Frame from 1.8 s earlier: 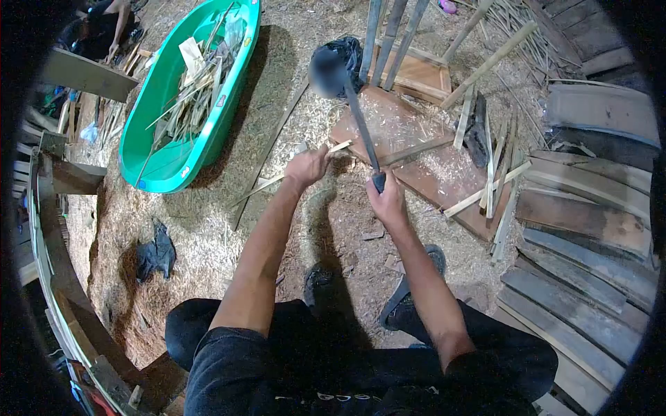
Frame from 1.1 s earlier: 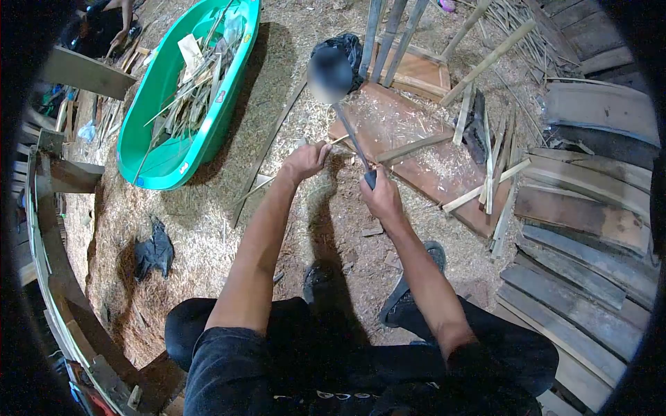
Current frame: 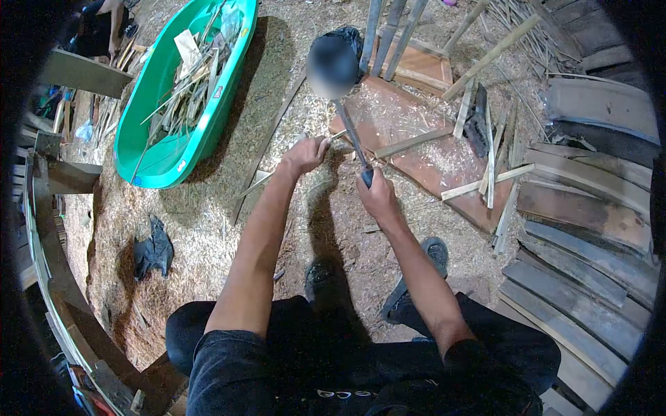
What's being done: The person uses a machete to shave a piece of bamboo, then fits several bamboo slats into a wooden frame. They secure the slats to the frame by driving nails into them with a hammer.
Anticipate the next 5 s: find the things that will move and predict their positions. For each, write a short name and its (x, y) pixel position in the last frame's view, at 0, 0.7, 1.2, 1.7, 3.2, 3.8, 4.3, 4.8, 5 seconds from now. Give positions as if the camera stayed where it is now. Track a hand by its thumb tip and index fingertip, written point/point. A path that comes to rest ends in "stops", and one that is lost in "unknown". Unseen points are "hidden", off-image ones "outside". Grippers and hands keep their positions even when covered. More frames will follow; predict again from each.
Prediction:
machete with dark handle: (351, 133) (350, 130) (350, 136) (339, 121) (357, 152) stops
pale bamboo slat: (290, 166) (289, 166) (292, 162) (302, 108) (373, 25) (533, 23) (521, 20) (549, 27) (529, 21)
wooden frame with bamboo slats: (416, 57) (416, 57) (416, 57) (416, 57) (416, 57) (416, 57) (418, 44) (419, 83) (411, 97)
left hand: (330, 141)/(325, 147) (330, 140)/(323, 148) (329, 137)/(322, 145) (309, 107)/(306, 101) outside (433, 63)/(417, 61) (389, 7)/(381, 6) outside outside/(356, 16)
right hand: (358, 177)/(370, 178) (358, 175)/(369, 173) (358, 175)/(370, 175) (348, 150)/(359, 152) (403, 103)/(392, 89) (518, 35)/(520, 36) (513, 33)/(512, 34) (556, 26)/(548, 27) (538, 18)/(530, 18)

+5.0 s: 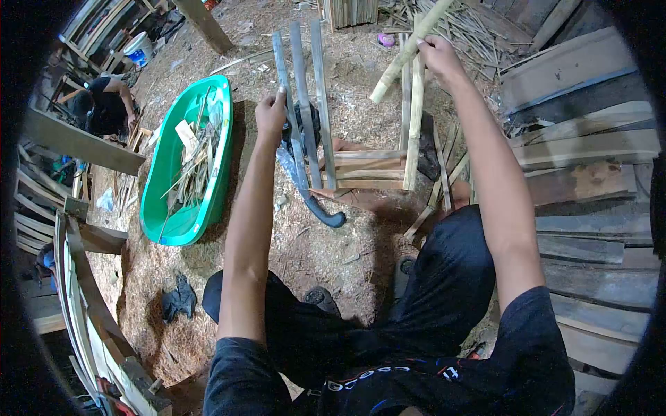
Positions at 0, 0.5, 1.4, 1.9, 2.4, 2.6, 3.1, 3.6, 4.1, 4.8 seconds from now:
pale bamboo slat: (412, 47) (338, 102) (340, 99) (342, 94) (341, 94) (340, 93) (339, 94) (338, 94) (341, 94) (347, 95)
wooden frame with bamboo slats: (359, 146) (363, 139) (365, 134) stops
left hand: (283, 89)/(288, 103) (290, 91)/(296, 105) (304, 116)/(313, 127) stops
right hand: (416, 40)/(414, 43) (343, 110)/(346, 113) (342, 107)/(343, 104) (342, 101)/(344, 98) (341, 102)/(345, 97) (341, 102)/(344, 98) (340, 103)/(343, 98) (340, 101)/(343, 98) (340, 100)/(343, 97) (347, 95)/(351, 90)

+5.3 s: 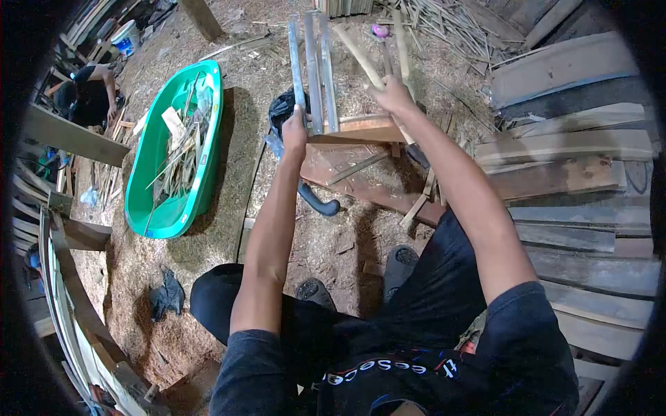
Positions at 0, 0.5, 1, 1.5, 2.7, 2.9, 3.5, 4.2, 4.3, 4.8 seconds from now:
pale bamboo slat: (373, 77) (332, 89) (368, 102) (352, 92) (349, 89) (346, 91) stops
wooden frame with bamboo slats: (354, 112) (321, 122) (346, 131) (344, 140) (342, 143) (340, 143) (336, 132) (336, 132) (336, 132) (327, 126)
left hand: (296, 107)/(310, 120) (265, 111)/(280, 120) (301, 116)/(311, 127) (317, 142)/(321, 143) (328, 145)/(318, 140) (328, 144)/(318, 139) (318, 139)/(308, 129) (348, 152)/(343, 141) (342, 144)/(336, 129) (319, 118)/(307, 94)
right hand: (367, 89)/(376, 87) (344, 125)/(355, 98) (379, 126)/(387, 110) (351, 97)/(352, 95) (349, 95)/(350, 96) (347, 96)/(348, 95) stops

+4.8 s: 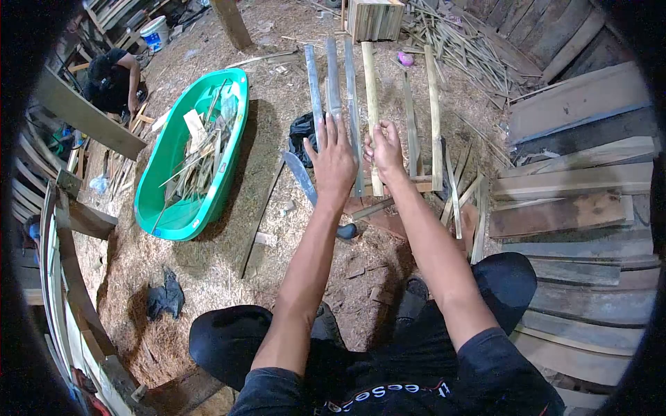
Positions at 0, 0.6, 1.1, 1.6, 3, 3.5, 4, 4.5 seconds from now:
pale bamboo slat: (373, 116) (373, 117) (374, 118) (371, 117) (372, 116) (395, 103) (460, 139) (450, 144)
wooden frame with bamboo slats: (362, 151) (365, 155) (364, 156) (371, 159) (368, 162) (371, 152) (377, 148) (385, 122)
left hand: (346, 141)/(337, 115) (345, 140)/(321, 120) (348, 142)/(337, 115) (351, 145)/(341, 118) (369, 197)/(367, 153) (362, 166)/(358, 137) (356, 169)/(334, 156) (355, 131)/(342, 124)
right hand: (374, 125)/(373, 124) (374, 126)/(374, 125) (375, 126)/(375, 125) (374, 126)/(373, 125) (375, 122)/(374, 122) (392, 113)/(395, 111) (445, 148)/(452, 153) (437, 133)/(429, 133)

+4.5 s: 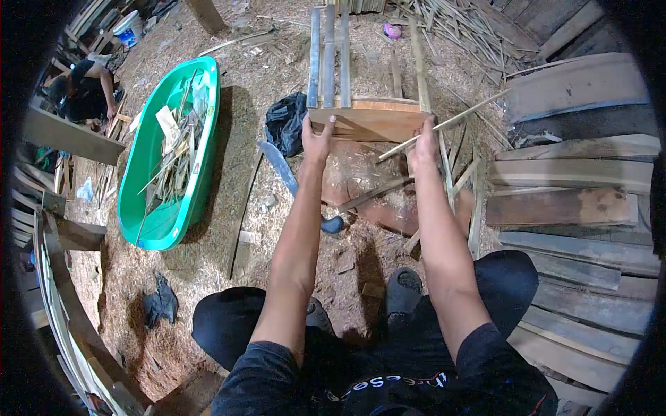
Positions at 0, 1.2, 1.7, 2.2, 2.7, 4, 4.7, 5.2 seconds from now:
pale bamboo slat: (443, 125) (378, 115) (379, 125) (379, 125) (379, 125) (379, 125) (379, 125) (378, 142)
hammer with wooden handle: (375, 192) (375, 192) (375, 192) (375, 192) (375, 192) (375, 192) (375, 192) (395, 196)
left hand: (334, 118)/(319, 110) (293, 177)/(289, 167) (281, 141)/(281, 137) (280, 155)/(278, 154) (279, 159)/(280, 157) (353, 178)/(354, 170) (348, 188)/(348, 179) (375, 186)/(375, 181)
right hand: (430, 116)/(421, 115) (338, 152)/(339, 132) (292, 133)/(290, 132) (294, 137)/(293, 127) (288, 138)/(292, 131) (360, 179)/(361, 176) (383, 170)/(384, 167) (386, 173)/(400, 177)

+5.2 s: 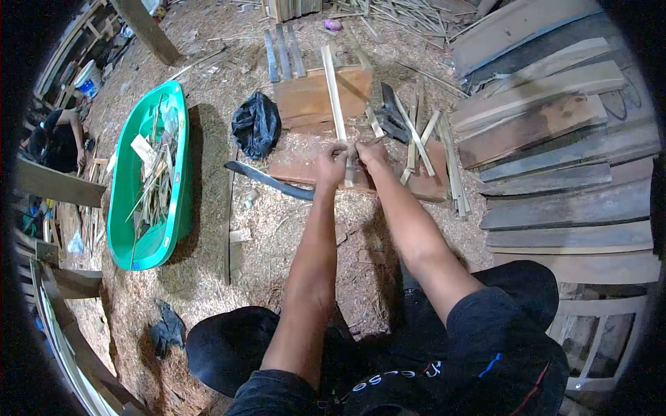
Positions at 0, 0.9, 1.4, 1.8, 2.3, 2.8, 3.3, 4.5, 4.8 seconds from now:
pale bamboo slat: (338, 112) (369, 107) (364, 93) (374, 123) stops
hammer with wooden handle: (368, 154) (394, 153) (423, 151) (418, 131) (370, 162) (368, 158) (367, 151) (320, 165) (320, 169)
left hand: (345, 152)/(344, 148) (366, 115)/(364, 111) (363, 104)/(359, 101) (352, 125)/(348, 123) (343, 157)/(342, 152) (340, 154)/(341, 156) (345, 157)/(346, 158) (313, 160)/(309, 155) (313, 160)/(310, 156)
right hand: (354, 142)/(368, 144) (373, 145)/(379, 147) (419, 132)/(417, 133) (422, 113)/(405, 114) (359, 156)/(361, 158) (358, 159)/(364, 157) (353, 156)/(361, 149) (334, 186)/(333, 174) (335, 190)/(338, 176)

